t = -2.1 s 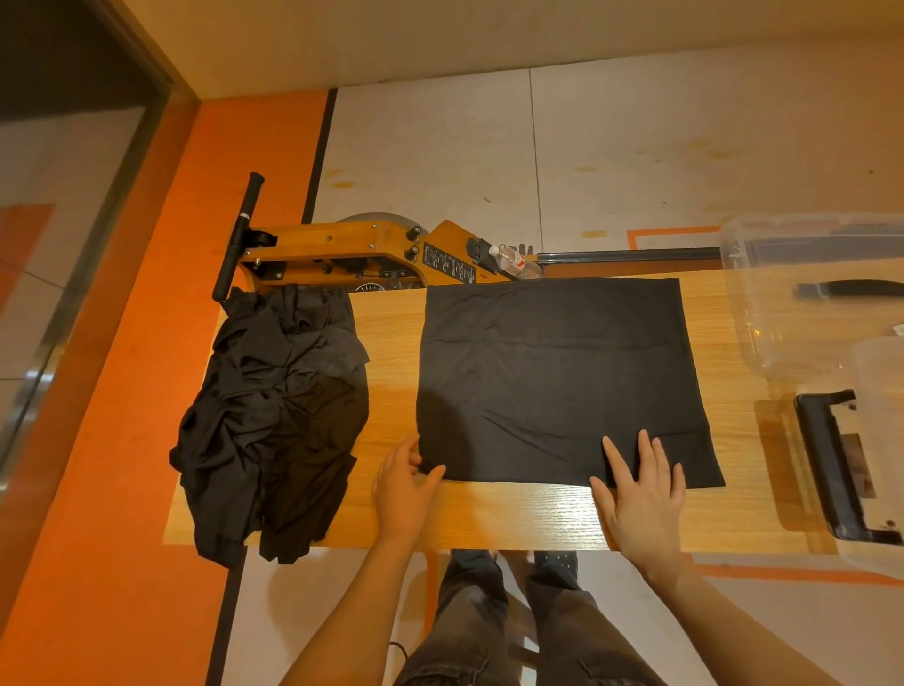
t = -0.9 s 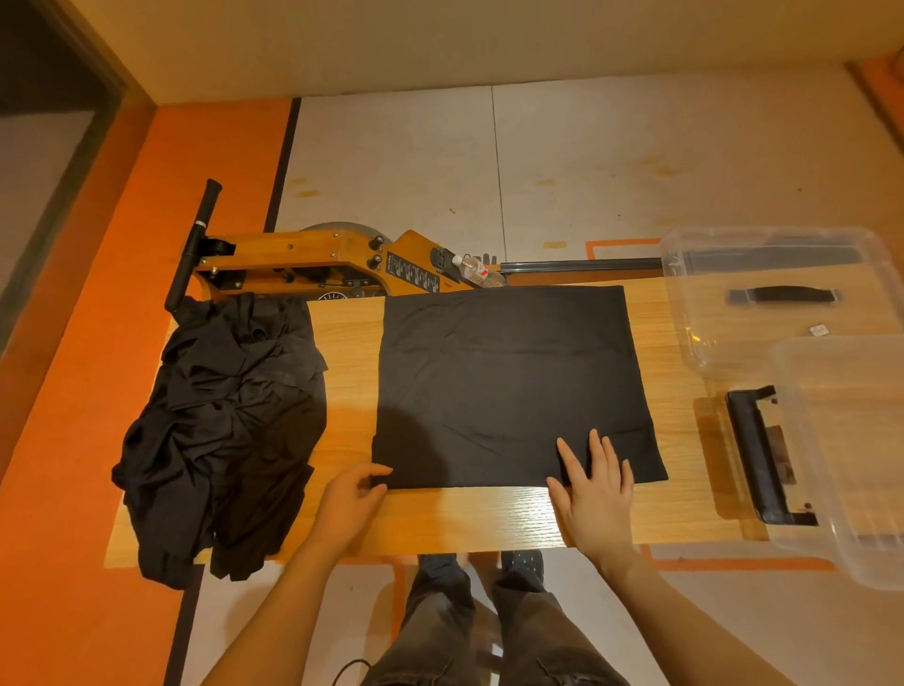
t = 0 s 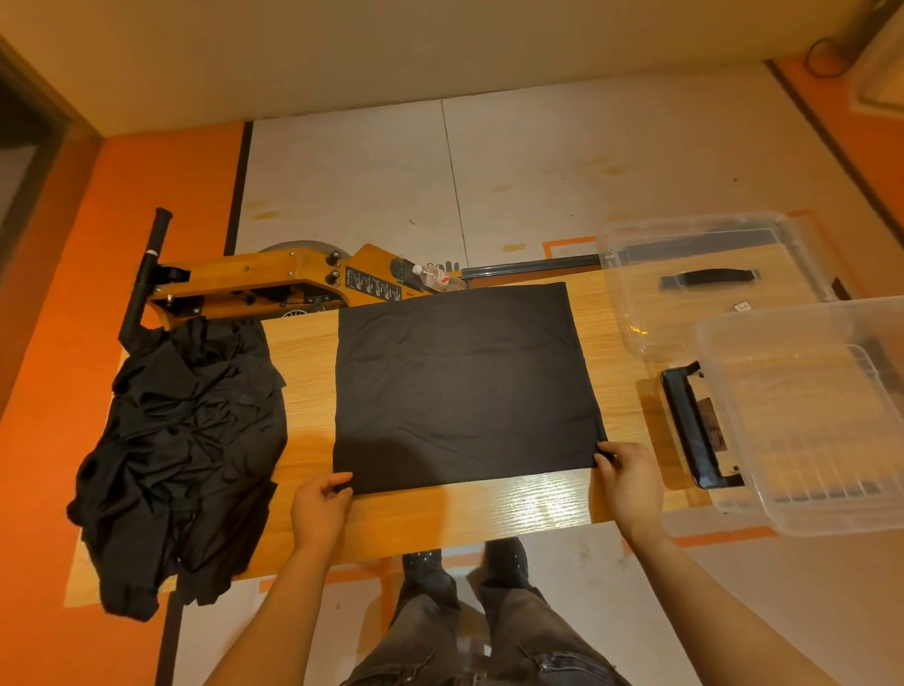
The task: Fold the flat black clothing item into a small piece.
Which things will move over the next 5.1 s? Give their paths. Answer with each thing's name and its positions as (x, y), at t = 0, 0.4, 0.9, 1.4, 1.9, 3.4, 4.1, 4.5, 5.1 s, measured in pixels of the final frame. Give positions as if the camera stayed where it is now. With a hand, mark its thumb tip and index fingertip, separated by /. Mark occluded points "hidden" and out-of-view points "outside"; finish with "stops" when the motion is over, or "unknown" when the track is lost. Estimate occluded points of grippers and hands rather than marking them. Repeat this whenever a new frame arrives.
black folded garment: (463, 388) (464, 391) (464, 395) (465, 396) (460, 363) (453, 345) (451, 345) (449, 350) (448, 354)
left hand: (347, 490)/(347, 474) (345, 494)/(351, 474) (345, 493)/(351, 473) (351, 496)/(354, 474) (336, 427)/(335, 412) (359, 349)/(368, 342) (447, 390)/(447, 384) (448, 393)/(439, 385) (430, 385)/(443, 385)
right hand: (600, 455)/(601, 445) (607, 456)/(600, 450) (599, 469)/(594, 460) (597, 481)/(593, 464) (583, 393)/(576, 387) (552, 356)/(549, 347) (467, 395)/(464, 380) (459, 402)/(459, 389) (456, 408)/(466, 395)

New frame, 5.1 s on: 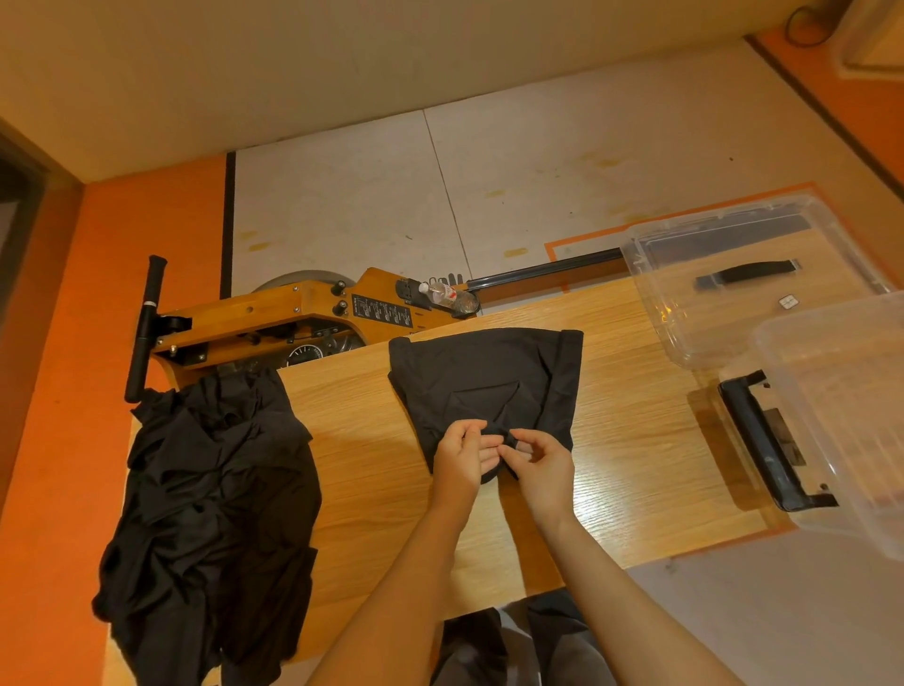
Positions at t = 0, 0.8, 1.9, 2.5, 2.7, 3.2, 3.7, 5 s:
black folded garment: (487, 390) (516, 405) (516, 403) (526, 390) (524, 376) (506, 322) (465, 333) (418, 280)
left hand: (471, 425)/(485, 423) (498, 404)/(497, 391) (471, 400)/(493, 413) (486, 392)/(493, 381) (482, 353)/(488, 349) (414, 250)/(414, 237) (348, 259)/(387, 265) (327, 264)/(351, 271)
right hand: (502, 447)/(510, 431) (559, 455)/(557, 449) (594, 441)/(588, 428) (618, 410)/(616, 396) (627, 370)/(623, 353) (608, 261)/(608, 243) (566, 240)/(553, 229) (496, 247)/(479, 227)

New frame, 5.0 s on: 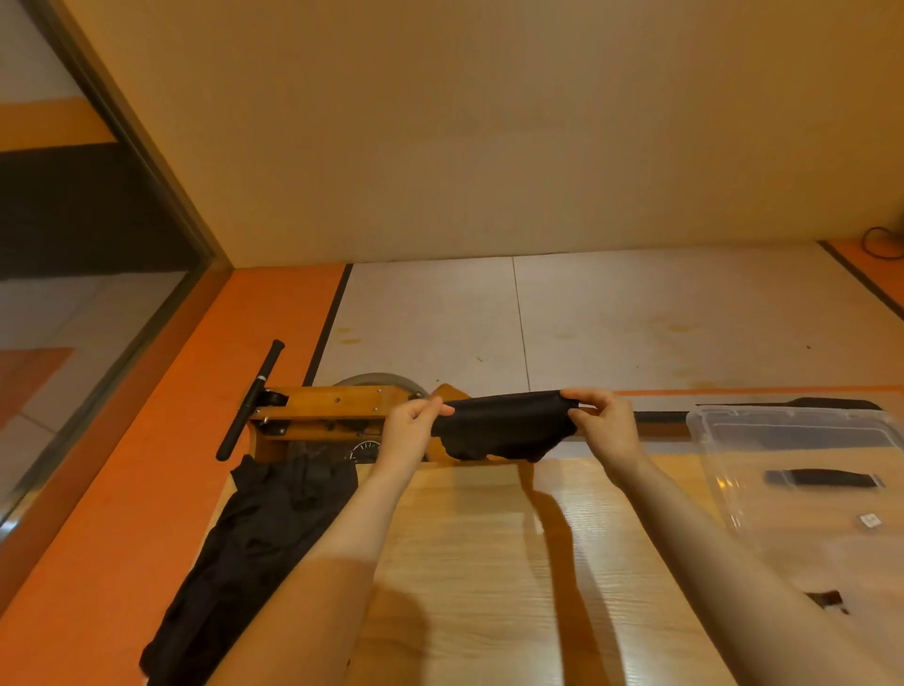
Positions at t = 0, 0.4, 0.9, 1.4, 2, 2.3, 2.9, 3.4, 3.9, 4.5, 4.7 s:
black folded garment: (506, 426) (504, 507) (504, 530) (512, 575) (510, 553) (508, 545) (507, 547) (508, 548) (505, 547) (512, 588) (514, 594)
left hand: (438, 399)/(455, 408) (449, 528)/(463, 542) (454, 603)/(462, 589) (456, 661)/(453, 643) (449, 576)/(450, 567) (448, 552)/(447, 540) (454, 595)/(427, 574) (441, 604)/(422, 583) (490, 609)/(482, 558) (497, 676)/(481, 610) (495, 667)/(483, 613)
right hand: (575, 411)/(564, 391) (577, 548)/(565, 531) (579, 598)/(569, 582) (593, 641)/(593, 629) (575, 561)/(578, 550) (568, 545)/(570, 534) (561, 605)/(590, 567) (590, 618)/(592, 579) (531, 604)/(537, 561) (550, 673)/(565, 614) (552, 671)/(566, 630)

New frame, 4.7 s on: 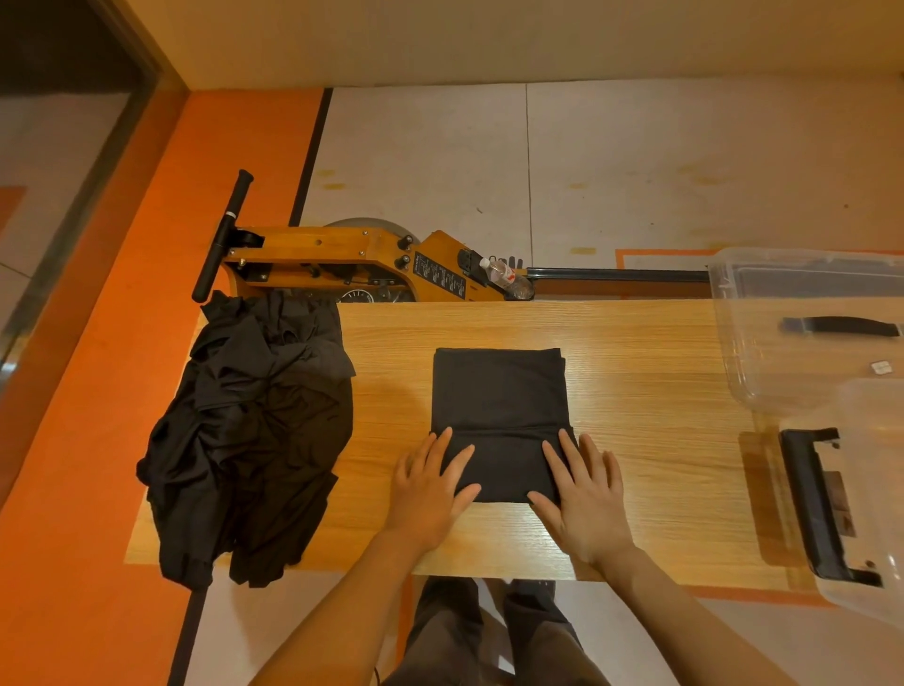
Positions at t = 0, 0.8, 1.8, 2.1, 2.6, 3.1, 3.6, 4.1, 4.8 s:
black folded garment: (500, 424) (503, 425) (505, 419) (507, 419) (513, 453) (514, 464) (513, 473) stops
left hand: (477, 482)/(468, 439) (443, 365)/(428, 346) (438, 356)/(433, 343) (433, 361)/(426, 350) (439, 418)/(432, 407) (442, 464)/(434, 447) (453, 474)/(448, 482) (490, 472)/(478, 418) (473, 482)/(459, 432)
right hand: (531, 487)/(548, 456) (555, 358)/(574, 355) (553, 352)/(560, 347) (555, 352)/(557, 340) (570, 406)/(573, 392) (575, 458)/(565, 425) (565, 490)/(571, 471) (545, 464)/(543, 417) (562, 458)/(558, 416)

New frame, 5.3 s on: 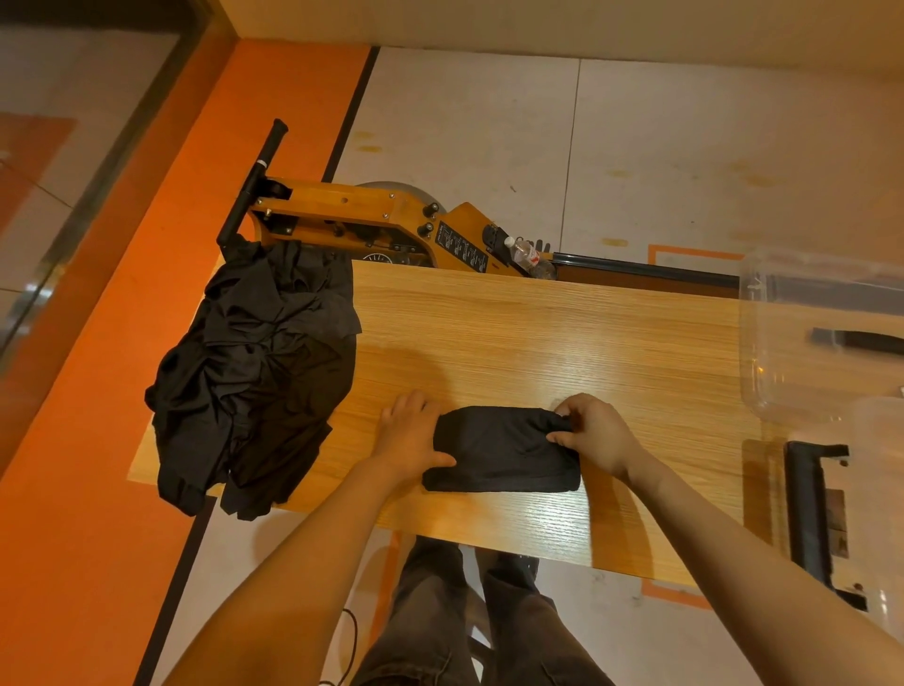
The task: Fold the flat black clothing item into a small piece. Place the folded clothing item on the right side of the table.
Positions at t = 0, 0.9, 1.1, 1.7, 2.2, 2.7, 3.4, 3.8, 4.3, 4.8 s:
black folded garment: (503, 450) (507, 424) (518, 408) (627, 416) (670, 484) (674, 471) (662, 429) stops
crumpled black garment: (257, 375) (257, 375) (257, 375) (257, 375) (257, 375) (257, 375) (257, 375) (257, 375) (257, 375) (278, 373)
left hand: (457, 455)/(444, 406) (456, 413)/(458, 397) (465, 395)/(474, 365) (592, 357)/(629, 337) (666, 411)/(712, 407) (664, 417)/(698, 384) (440, 299)/(439, 255) (261, 378)/(235, 344) (184, 385)/(156, 356) (205, 346)/(188, 321)
right hand: (550, 440)/(557, 425) (563, 429)/(554, 406) (573, 428)/(569, 395) (663, 464)/(696, 442) (687, 543)/(735, 545) (688, 510)/(736, 511) (512, 332)/(533, 301) (359, 344)/(361, 306) (259, 319)/(258, 274) (280, 289)/(281, 287)

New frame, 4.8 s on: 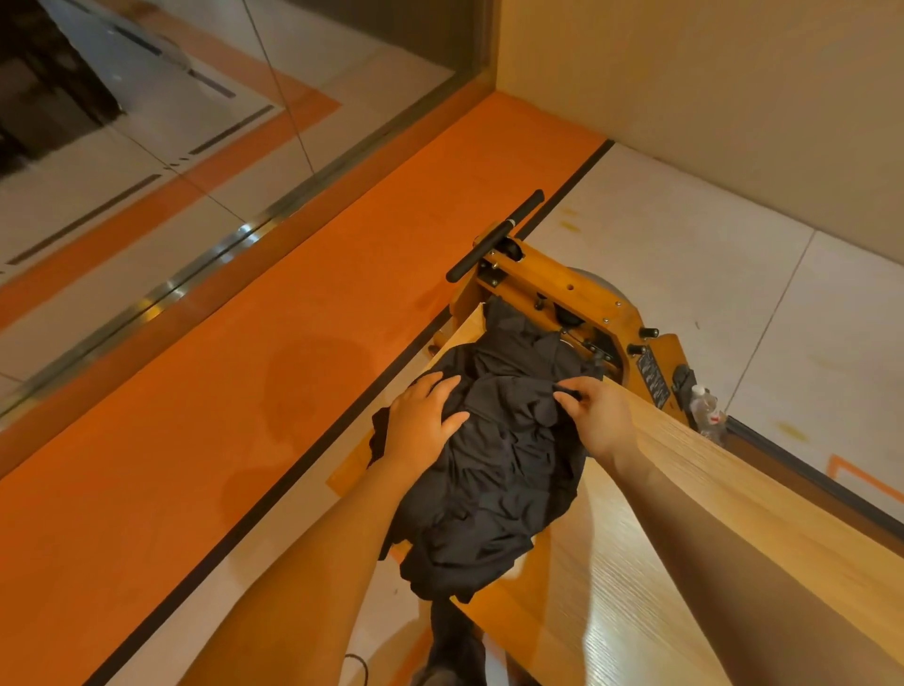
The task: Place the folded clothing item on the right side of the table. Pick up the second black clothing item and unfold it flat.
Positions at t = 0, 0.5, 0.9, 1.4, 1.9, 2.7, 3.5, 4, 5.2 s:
left hand: (465, 409)/(454, 374) (508, 413)/(506, 401) (500, 418)/(499, 412) (528, 436)/(536, 404) (523, 440)/(531, 411) (514, 387)/(518, 376) (554, 409)/(557, 404) (535, 390)/(553, 405) (492, 362)/(502, 345)
right hand: (559, 393)/(554, 387) (623, 425)/(613, 427) (591, 438)/(594, 422) (577, 461)/(602, 458) (590, 447)/(599, 441) (574, 393)/(574, 381) (580, 401)/(572, 393) (556, 411)/(556, 398) (566, 389)/(565, 371)

